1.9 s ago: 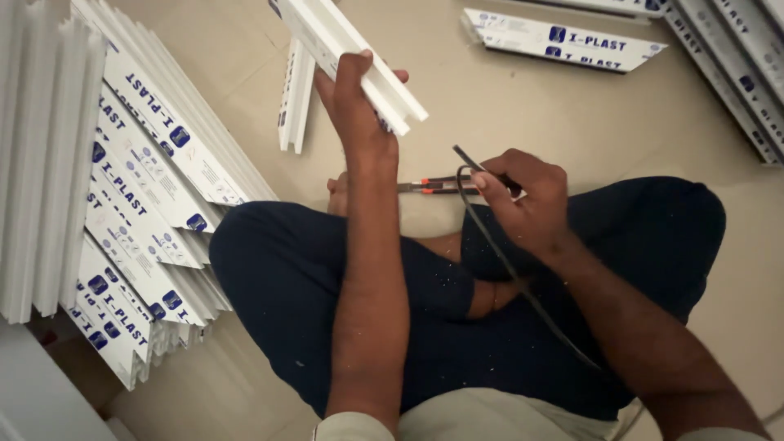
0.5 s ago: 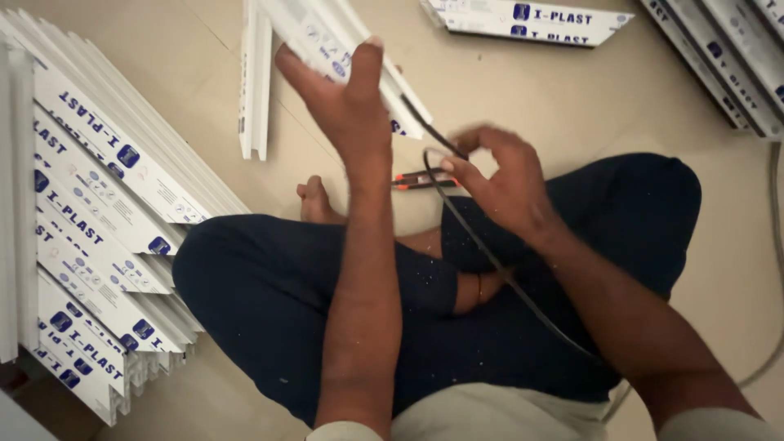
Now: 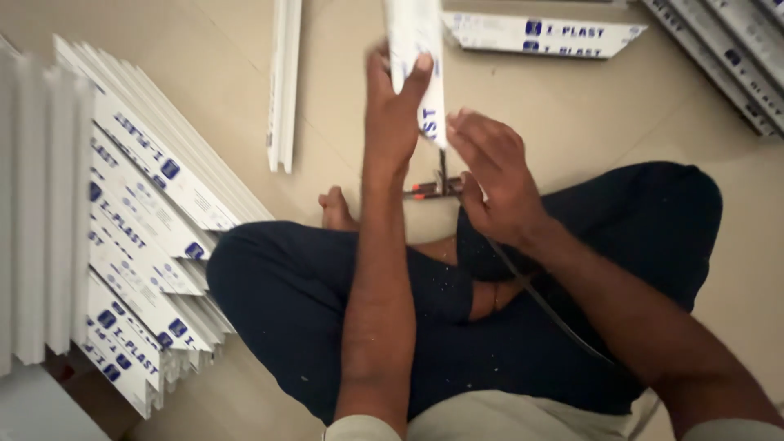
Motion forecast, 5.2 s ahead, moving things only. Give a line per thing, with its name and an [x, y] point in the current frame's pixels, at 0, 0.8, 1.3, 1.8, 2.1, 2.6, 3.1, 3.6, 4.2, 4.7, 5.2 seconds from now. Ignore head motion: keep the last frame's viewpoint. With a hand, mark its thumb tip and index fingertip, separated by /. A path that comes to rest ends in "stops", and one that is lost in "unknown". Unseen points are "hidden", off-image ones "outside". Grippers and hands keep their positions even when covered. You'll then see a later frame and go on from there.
white I-PLAST PVC profile: [416, 49] [490, 55] [532, 67] [553, 101] [550, 104] [543, 100] [543, 103] [534, 101] [561, 94] [540, 106] [540, 106]
orange and black utility knife: [431, 190] [431, 190] [431, 190] [431, 190] [431, 190] [431, 190] [431, 190] [517, 177] [530, 117] [492, 135] [478, 132]
long gray sealing strip: [521, 279] [521, 272] [496, 292] [479, 232] [475, 245] [484, 251] [484, 252] [494, 255] [546, 249] [549, 241] [554, 250]
left hand: [423, 59]/[406, 41] [451, 82]/[453, 56] [457, 103]/[464, 83] [437, 135]/[431, 103] [435, 140]/[436, 120] [437, 139]/[441, 108] [446, 141]/[446, 109] [441, 143]/[438, 106] [473, 123]/[450, 99] [451, 128]/[444, 125] [452, 126]/[451, 127]
right hand: [466, 172]/[446, 132] [504, 106]/[488, 76] [494, 126]/[501, 82] [518, 112]/[511, 95] [514, 126]/[505, 115] [501, 122]/[501, 121] [464, 188]/[461, 166] [548, 173]/[540, 145] [544, 131]/[556, 114] [509, 151]/[500, 130] [495, 143]/[480, 125]

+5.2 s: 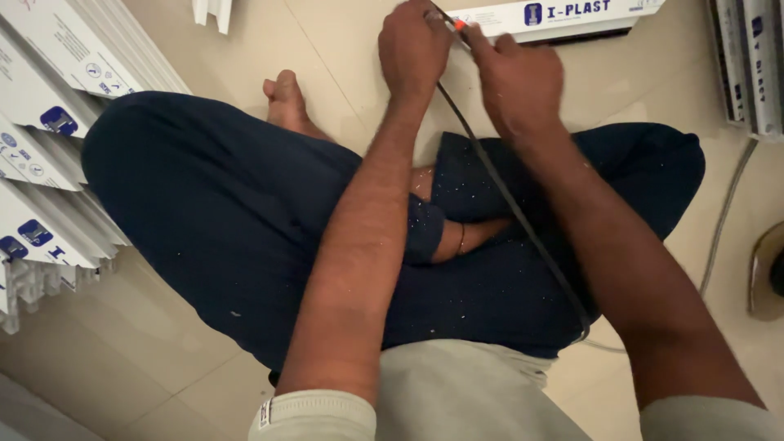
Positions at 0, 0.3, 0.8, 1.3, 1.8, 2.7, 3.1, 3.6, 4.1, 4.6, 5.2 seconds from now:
white I-PLAST PVC profile: [554, 18] [554, 18] outside outside outside outside outside outside outside outside outside
orange and black utility knife: [466, 32] [474, 37] [582, 48] stops
long gray sealing strip: [505, 196] [508, 193] [489, 192] [492, 181] [484, 168] [480, 169] [435, 13] [450, 64] [452, 61] [454, 49] [429, 53]
left hand: [435, 14]/[432, 17] [432, 8]/[431, 9] outside outside outside outside outside outside outside outside outside
right hand: [485, 52]/[474, 20] [494, 66]/[481, 30] [510, 40]/[518, 3] outside outside [416, 42]/[438, 18] [443, 29]/[445, 19] [444, 43]/[455, 44] [447, 39]/[457, 37] [443, 29]/[452, 23] [433, 58]/[433, 70]

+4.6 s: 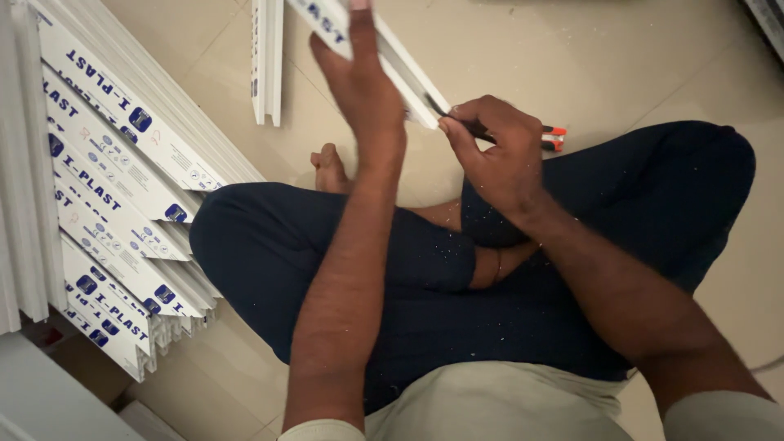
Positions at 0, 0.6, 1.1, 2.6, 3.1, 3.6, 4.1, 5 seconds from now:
white I-PLAST PVC profile: [365, 39] [357, 28] [386, 21] [548, 49] [575, 44] [573, 48] [547, 53] [516, 58]
orange and black utility knife: [548, 138] [548, 138] [548, 138] [548, 138] [548, 138] [548, 138] [548, 138] [460, 103]
long gray sealing strip: [466, 126] [445, 132] [461, 145] [502, 285] [516, 241] [517, 244] [516, 243] [538, 235]
left hand: [360, 17]/[339, 12] outside/[359, 6] outside/[385, 9] [484, 65]/[487, 67] [431, 87]/[429, 46] [432, 87]/[440, 50] [463, 85]/[445, 73] [429, 91]/[427, 90]
right hand: [446, 124]/[453, 117] [441, 148]/[446, 153] [467, 143]/[463, 135] [527, 70]/[527, 56] [546, 62]/[543, 53] [544, 60]/[543, 55] [522, 121]/[521, 105] [487, 111]/[480, 86]

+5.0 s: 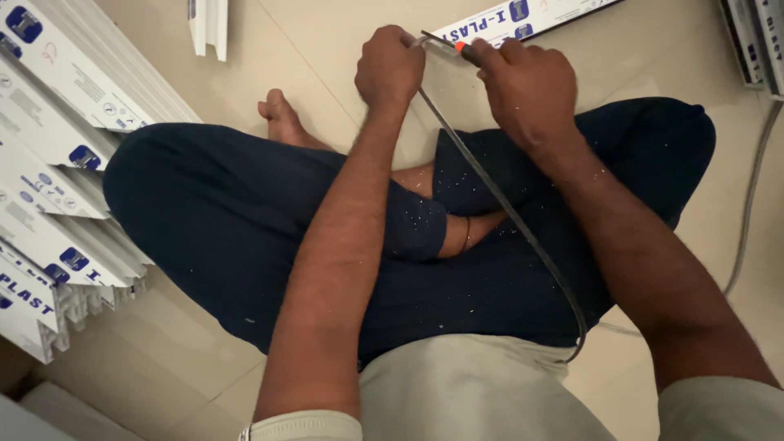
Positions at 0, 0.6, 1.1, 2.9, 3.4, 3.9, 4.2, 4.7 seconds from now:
white I-PLAST PVC profile: [527, 17] [527, 17] outside [550, 3] stops
white I-PLAST PVC profile: [209, 25] [209, 25] [209, 25] [209, 25] outside outside outside outside
orange and black utility knife: [468, 53] [470, 66] [471, 55] [484, 76] [480, 92] stops
long gray sealing strip: [508, 208] [500, 217] [499, 225] [489, 222] [489, 248] [436, 85] [409, 83] [413, 70]
left hand: [414, 47]/[411, 46] [383, 11]/outside [444, 30]/[455, 12] outside [317, 12]/outside outside outside outside
right hand: [481, 72]/[478, 43] [486, 89]/[481, 62] [481, 34]/[477, 14] [489, 64]/[497, 38] [421, 116]/[412, 93] [441, 108]/[445, 106] [413, 104]/[421, 102] [416, 95]/[428, 80]

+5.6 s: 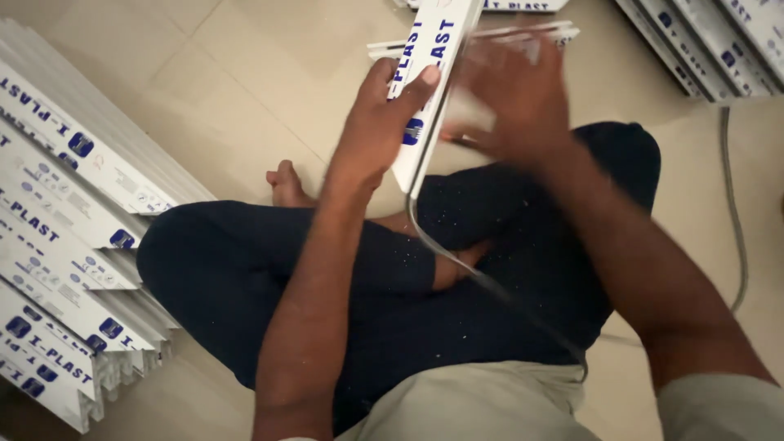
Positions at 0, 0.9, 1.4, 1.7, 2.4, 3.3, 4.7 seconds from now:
white I-PLAST PVC profile: [431, 74] [457, 72] [461, 108] [456, 100] [466, 80] [463, 87] [481, 71]
orange and black utility knife: [456, 138] [456, 138] [456, 138] [456, 138] [456, 138] [470, 136] [434, 158]
long gray sealing strip: [484, 279] [491, 288] [470, 297] [465, 273] [475, 266] [469, 250] [469, 252]
left hand: [429, 72]/[428, 81] [444, 87]/[436, 92] [437, 115]/[430, 116] [390, 87]/[382, 82] [378, 115]/[369, 86] [361, 112]/[350, 91] [403, 109]/[391, 96]
right hand: [448, 116]/[454, 72] [447, 123]/[474, 71] [464, 129]/[474, 83] [464, 113]/[455, 81] [464, 93]/[458, 63] [483, 152]/[489, 124] [443, 103]/[435, 76]

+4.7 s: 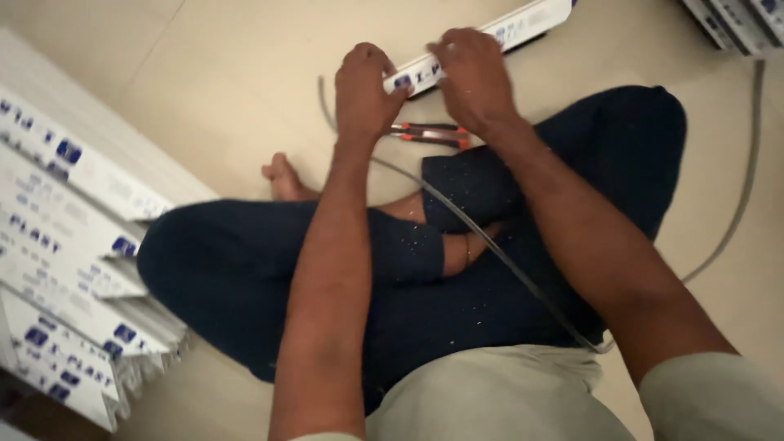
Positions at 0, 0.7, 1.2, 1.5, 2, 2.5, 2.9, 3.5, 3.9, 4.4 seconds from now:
white I-PLAST PVC profile: [480, 44] [495, 49] [478, 52] [409, 63] [255, 54] [306, 61] [324, 69] [327, 68] [336, 71] [324, 60]
long gray sealing strip: [478, 230] [478, 230] [478, 230] [478, 230] [470, 217] [463, 204] [398, 124] [406, 112] [400, 109] [391, 113]
left hand: [401, 89]/[388, 75] [394, 84]/[406, 44] [397, 76]/[366, 29] [439, 115]/[403, 63] [250, 24]/[256, 20] [266, 17]/[276, 12] [277, 25]/[286, 19] [283, 23]/[279, 19] [297, 24]/[284, 18] [284, 14]/[278, 15]
right hand: [441, 80]/[432, 51] [428, 86]/[426, 80] [456, 69]/[453, 33] [424, 92]/[435, 50] [328, 103]/[335, 95] [408, 129]/[413, 123] [395, 129]/[406, 126] [403, 116]/[411, 114] [394, 107]/[410, 80] [389, 130]/[405, 45]

